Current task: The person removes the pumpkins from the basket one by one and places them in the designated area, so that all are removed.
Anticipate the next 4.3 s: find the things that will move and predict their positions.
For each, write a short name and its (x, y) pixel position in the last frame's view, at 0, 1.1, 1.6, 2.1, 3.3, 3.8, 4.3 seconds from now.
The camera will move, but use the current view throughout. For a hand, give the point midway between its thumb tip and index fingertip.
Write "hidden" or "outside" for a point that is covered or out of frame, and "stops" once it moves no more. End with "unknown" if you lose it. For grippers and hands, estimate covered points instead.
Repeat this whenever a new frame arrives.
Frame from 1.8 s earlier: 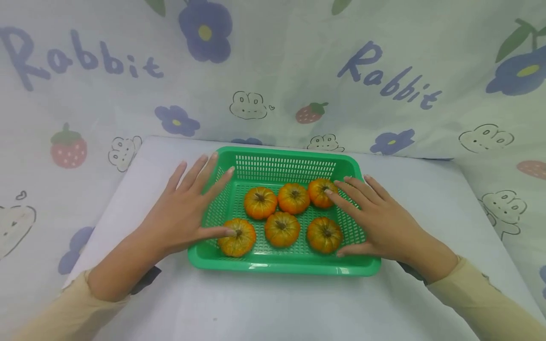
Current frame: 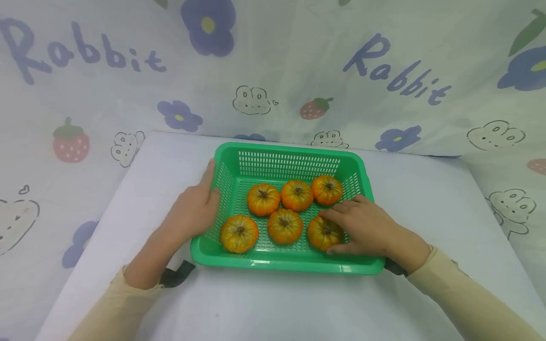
small orange pumpkin: (325, 233) (347, 216) (397, 206) (404, 213) (397, 217) (396, 215) hidden
left hand: (207, 173) (205, 172) (205, 172) (205, 172) (204, 180) (204, 188) (208, 184)
right hand: (320, 236) (346, 218) (399, 210) (405, 215) (404, 217) (387, 201) (338, 195)

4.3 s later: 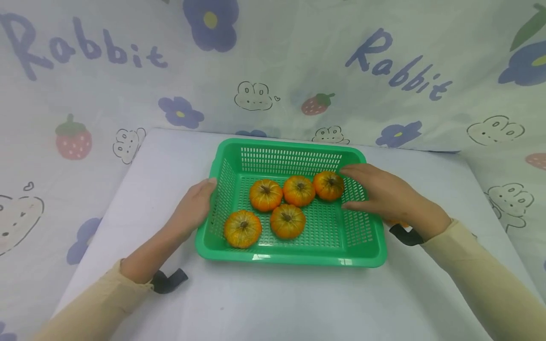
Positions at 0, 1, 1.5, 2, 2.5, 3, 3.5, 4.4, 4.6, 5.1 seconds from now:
small orange pumpkin: (328, 186) (329, 187) (329, 189) (330, 191) (329, 191) (328, 191) (327, 189) (353, 176) (368, 175) (392, 178)
right hand: (340, 190) (329, 188) (328, 191) (328, 193) (327, 193) (325, 192) (324, 190) (354, 179) (369, 178) (394, 181)

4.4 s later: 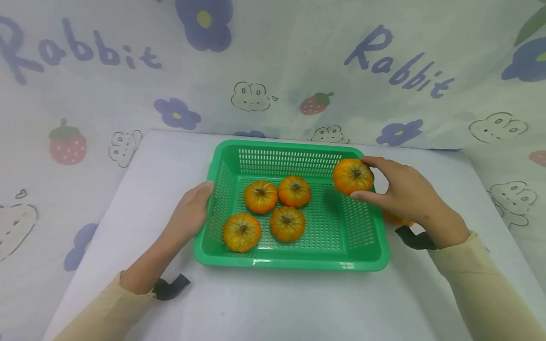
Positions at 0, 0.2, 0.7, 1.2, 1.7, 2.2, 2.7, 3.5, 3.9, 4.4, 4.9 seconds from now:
small orange pumpkin: (353, 177) (369, 177) (393, 179) (391, 183) (383, 187) (380, 192) stops
right hand: (354, 180) (369, 179) (395, 182) (391, 186) (380, 189) (373, 193) (374, 195) (385, 187) (382, 182) (353, 174) (309, 176)

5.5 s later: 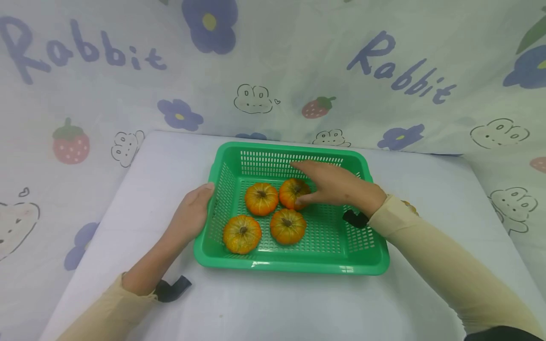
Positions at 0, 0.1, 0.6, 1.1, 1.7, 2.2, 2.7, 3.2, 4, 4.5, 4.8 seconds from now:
small orange pumpkin: (294, 194) (294, 194) (295, 194) (295, 195) (296, 196) (310, 190) (344, 190) (380, 198) (431, 207) (437, 213) (433, 216)
right hand: (288, 184) (287, 185) (289, 193) (289, 196) (291, 197) (306, 191) (342, 191) (381, 199) (431, 209) (439, 216) (434, 218)

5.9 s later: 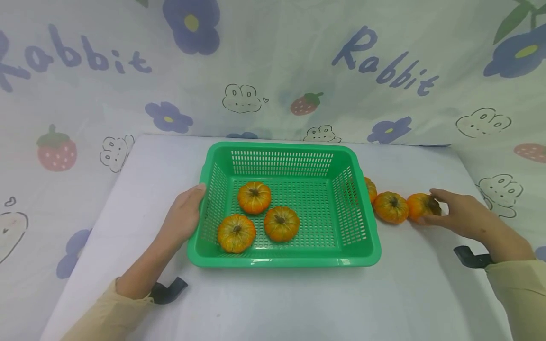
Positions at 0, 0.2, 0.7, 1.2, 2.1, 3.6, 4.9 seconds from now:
right hand: (424, 209) (426, 208) (424, 205) (405, 203) (367, 202) (292, 216) (279, 232)

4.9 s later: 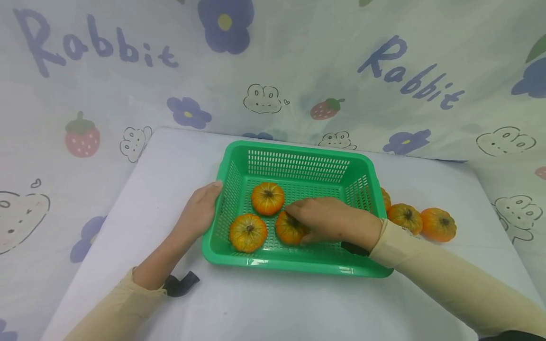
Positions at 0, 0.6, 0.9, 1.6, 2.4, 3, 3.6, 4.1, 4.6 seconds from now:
small orange pumpkin: (292, 228) (292, 229) (292, 229) (300, 221) (325, 217) (363, 213) (391, 213) (411, 216) (415, 219)
right hand: (291, 235) (292, 236) (292, 237) (297, 226) (323, 221) (361, 217) (389, 217) (409, 218) (415, 222)

